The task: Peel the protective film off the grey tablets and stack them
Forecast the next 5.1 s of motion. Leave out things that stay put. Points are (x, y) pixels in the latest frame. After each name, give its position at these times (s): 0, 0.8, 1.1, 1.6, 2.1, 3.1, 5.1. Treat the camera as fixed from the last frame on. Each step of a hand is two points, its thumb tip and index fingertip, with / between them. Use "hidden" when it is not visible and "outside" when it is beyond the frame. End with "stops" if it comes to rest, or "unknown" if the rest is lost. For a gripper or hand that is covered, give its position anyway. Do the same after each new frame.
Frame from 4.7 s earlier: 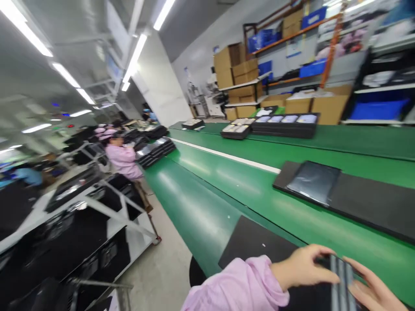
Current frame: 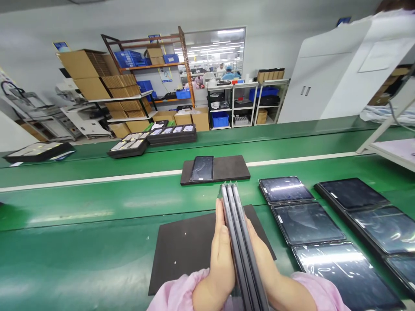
stack of three grey tablets: (241, 249) (243, 254) (247, 262) (248, 276) (253, 280) (240, 255) (251, 236)
left hand: (220, 227)/(217, 204) (220, 243)/(218, 214) (223, 238)/(219, 212) (225, 225)/(222, 211) (224, 230)/(219, 213) (229, 235)/(236, 213) (252, 246)/(236, 216)
right hand: (246, 223)/(231, 208) (247, 236)/(236, 216) (245, 235)/(235, 215) (240, 219)/(227, 219) (244, 223)/(231, 216) (250, 220)/(236, 205) unknown

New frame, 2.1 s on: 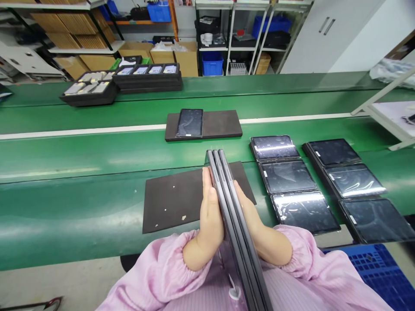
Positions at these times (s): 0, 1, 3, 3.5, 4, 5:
stack of three grey tablets: (235, 229) (226, 212) (241, 194) (239, 203) (224, 205) (221, 211)
left hand: (209, 187)/(205, 169) (214, 193)/(225, 170) (241, 203)/(226, 174) (230, 206)/(215, 178) (202, 172)/(200, 150) (198, 173)/(201, 162)
right hand: (232, 180)/(217, 172) (241, 177)/(224, 161) unknown

